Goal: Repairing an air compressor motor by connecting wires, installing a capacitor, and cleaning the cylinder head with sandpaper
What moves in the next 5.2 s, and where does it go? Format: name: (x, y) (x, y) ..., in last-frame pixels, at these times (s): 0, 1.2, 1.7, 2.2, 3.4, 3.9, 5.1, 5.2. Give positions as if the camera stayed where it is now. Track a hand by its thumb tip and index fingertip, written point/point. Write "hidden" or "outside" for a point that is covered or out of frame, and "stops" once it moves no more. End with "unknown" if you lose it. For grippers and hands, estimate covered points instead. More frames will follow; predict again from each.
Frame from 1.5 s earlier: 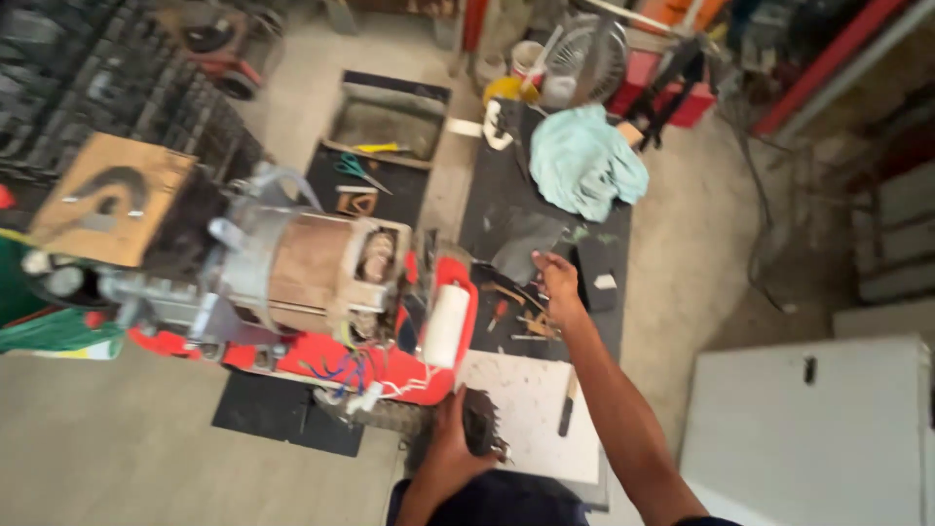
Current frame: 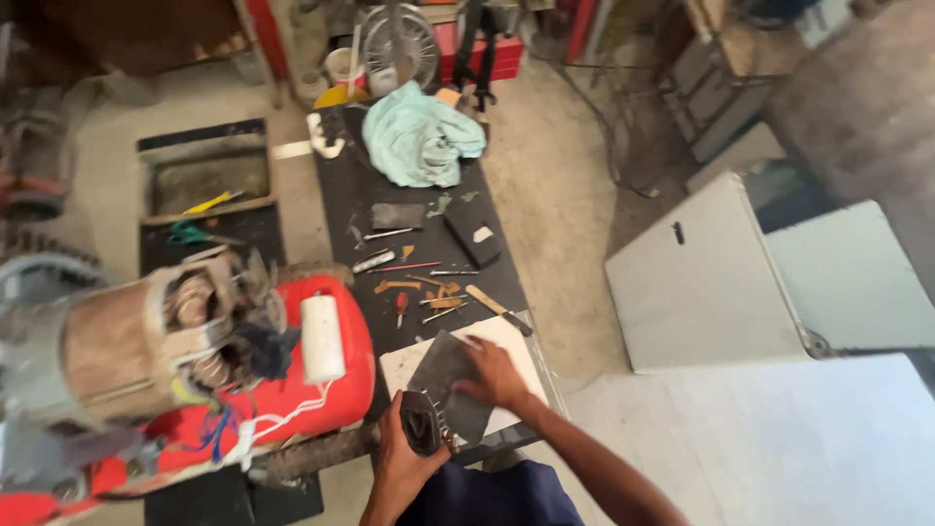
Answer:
grey finned metal cylinder head: (424, 422) (486, 398) (457, 388) (465, 391) (466, 376) (459, 389) (453, 389) (468, 379)
left hand: (451, 442)/(398, 391) (469, 444)/(447, 382) (439, 474)/(435, 430) (433, 467)/(438, 436) (422, 501)/(440, 444) (416, 494)/(438, 443) (433, 505)/(448, 445) (434, 505)/(449, 443)
right hand: (452, 388)/(458, 341) (507, 380)/(486, 378) (441, 417)/(447, 367) (447, 415)/(456, 372) (439, 384)/(469, 356) (432, 407)/(454, 369) (430, 409)/(441, 372) (444, 392)/(468, 362)

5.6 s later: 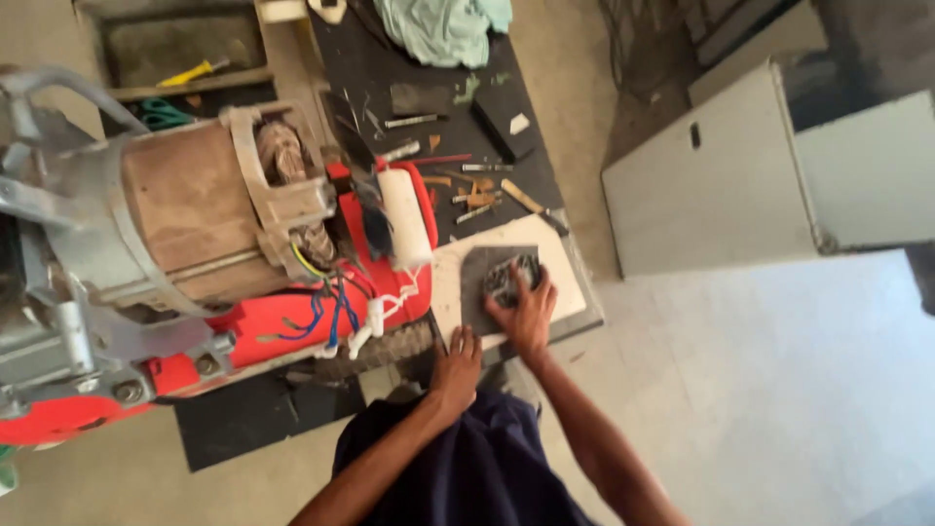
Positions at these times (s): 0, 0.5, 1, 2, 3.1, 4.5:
grey finned metal cylinder head: (511, 283) (499, 295) (491, 299) (502, 290) (492, 280) (516, 274)
left hand: (468, 390)/(478, 339) (466, 387)/(477, 336) (451, 382)/(470, 337) (443, 373)/(467, 336) stops
right hand: (487, 298)/(513, 264) (480, 322)/(492, 278) (466, 331)/(485, 283) (471, 313)/(496, 268) (463, 307)/(480, 257) (487, 290)/(515, 256)

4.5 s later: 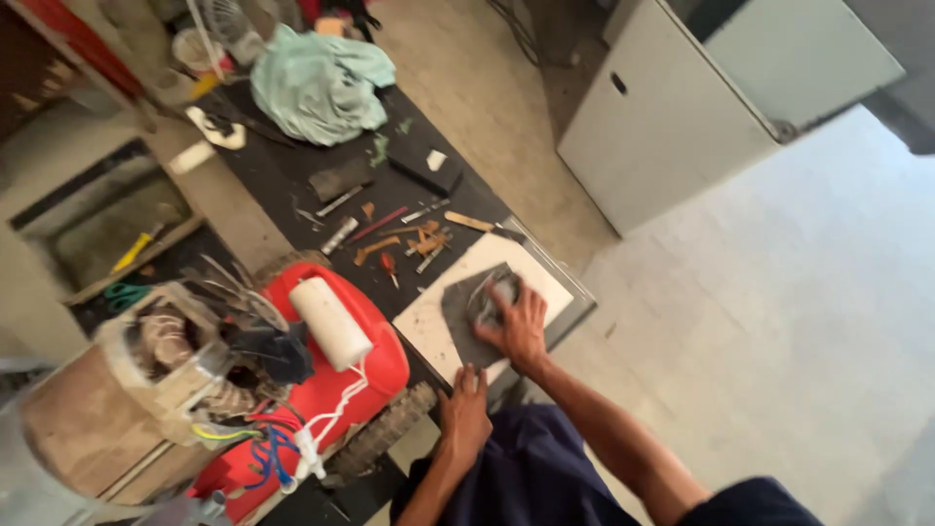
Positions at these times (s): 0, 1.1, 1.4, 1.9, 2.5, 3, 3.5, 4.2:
grey finned metal cylinder head: (495, 300) (489, 308) (479, 328) (492, 297) (479, 323) (495, 296) (491, 292) (483, 323)
right hand: (476, 325)/(487, 284) (472, 334)/(476, 290) (480, 369)/(461, 323) (478, 326)/(480, 279) (478, 358)/(463, 319) (482, 326)/(482, 281) (482, 327)/(479, 280) (479, 355)/(465, 312)

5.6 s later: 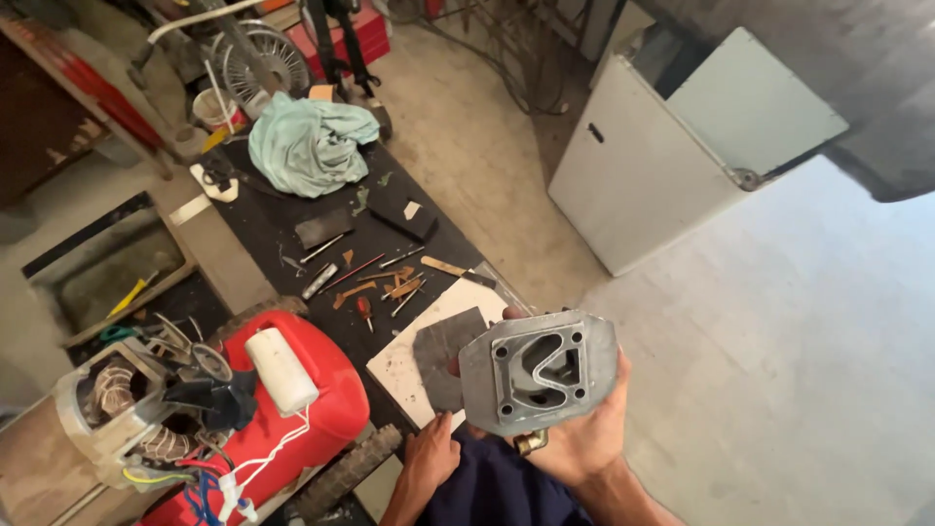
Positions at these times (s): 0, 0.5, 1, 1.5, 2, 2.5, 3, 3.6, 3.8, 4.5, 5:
grey finned metal cylinder head: (538, 371) (520, 343) (511, 344) (525, 361) (544, 346) (563, 328) (563, 337) (572, 331) (575, 321) (591, 315) (591, 308)
left hand: (453, 440)/(447, 413) (505, 385)/(500, 331) (547, 288)/(523, 249) (536, 297)/(494, 230) (549, 299)/(523, 242) (402, 306)/(399, 280) (460, 332)/(449, 293) (620, 384)/(622, 321) (621, 394)/(620, 332) (619, 420)/(633, 372) (563, 418)/(561, 465)
right hand: (616, 345)/(507, 314) (599, 324)/(504, 292) (571, 322)/(500, 300) (588, 343)/(516, 326) (600, 330)/(525, 304) (625, 301)/(534, 273) (639, 311)/(542, 280) (658, 317)/(580, 270) (662, 307)/(580, 261) (679, 302)/(582, 272) (671, 295)/(577, 247)

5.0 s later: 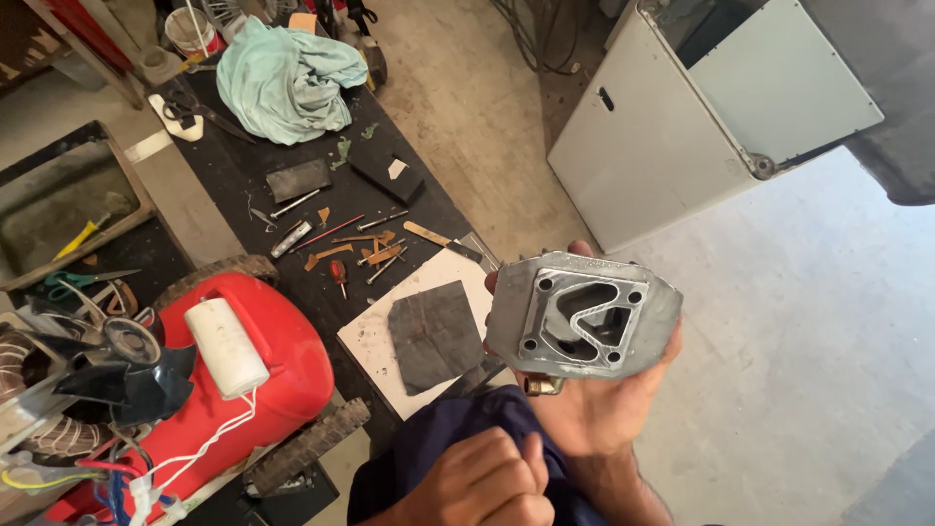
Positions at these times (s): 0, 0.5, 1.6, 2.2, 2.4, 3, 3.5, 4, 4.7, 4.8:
grey finned metal cylinder head: (583, 319) (587, 319) (581, 334) (578, 327) (584, 328) (572, 349) (568, 360) (570, 362) (561, 364) (556, 364)
left hand: (536, 444)/(528, 498) (558, 417)/(553, 357) (591, 391)/(469, 286) (530, 361)/(487, 300) (541, 369)/(492, 289) (519, 350)/(470, 306) (495, 316)/(478, 335) (503, 331)/(487, 341) (491, 328)/(474, 339) (486, 322)/(474, 335)
right hand: (678, 315)/(574, 245) (666, 310)/(578, 254) (680, 337)/(578, 262) (658, 317)/(568, 258) (667, 322)/(589, 264) (637, 317)/(592, 298) (651, 332)/(543, 288) (620, 307)/(560, 301) (610, 308)/(573, 299) (531, 407)/(586, 303)

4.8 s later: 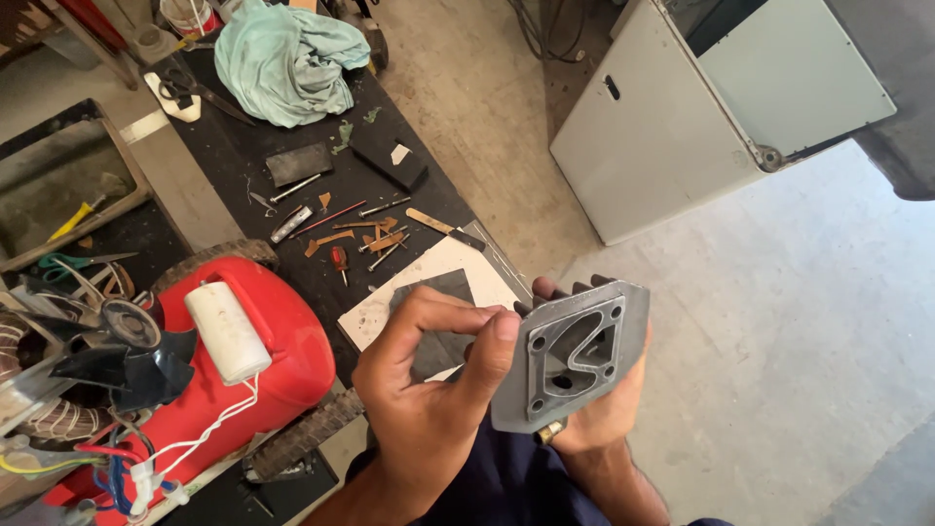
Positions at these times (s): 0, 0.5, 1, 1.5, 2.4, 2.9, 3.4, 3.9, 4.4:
grey finned metal cylinder head: (570, 357) (673, 302) (649, 310) (646, 310) (670, 324) (648, 305) (632, 303) (556, 309) (434, 327)
left hand: (505, 313)/(492, 326) (454, 323)/(449, 296) (438, 344)/(441, 315) (450, 348)/(444, 317) (436, 327)/(412, 276) (437, 307)/(414, 276) (453, 349)/(438, 303) (446, 347)/(423, 314) (411, 381)/(392, 362)
right hand: (545, 399)/(600, 294) (749, 331)/(669, 241) (726, 320)/(643, 254) (723, 314)/(641, 254) (748, 335)/(661, 267) (728, 309)/(638, 252) (704, 297)/(617, 249) (629, 288)/(546, 270) (425, 369)/(435, 292)

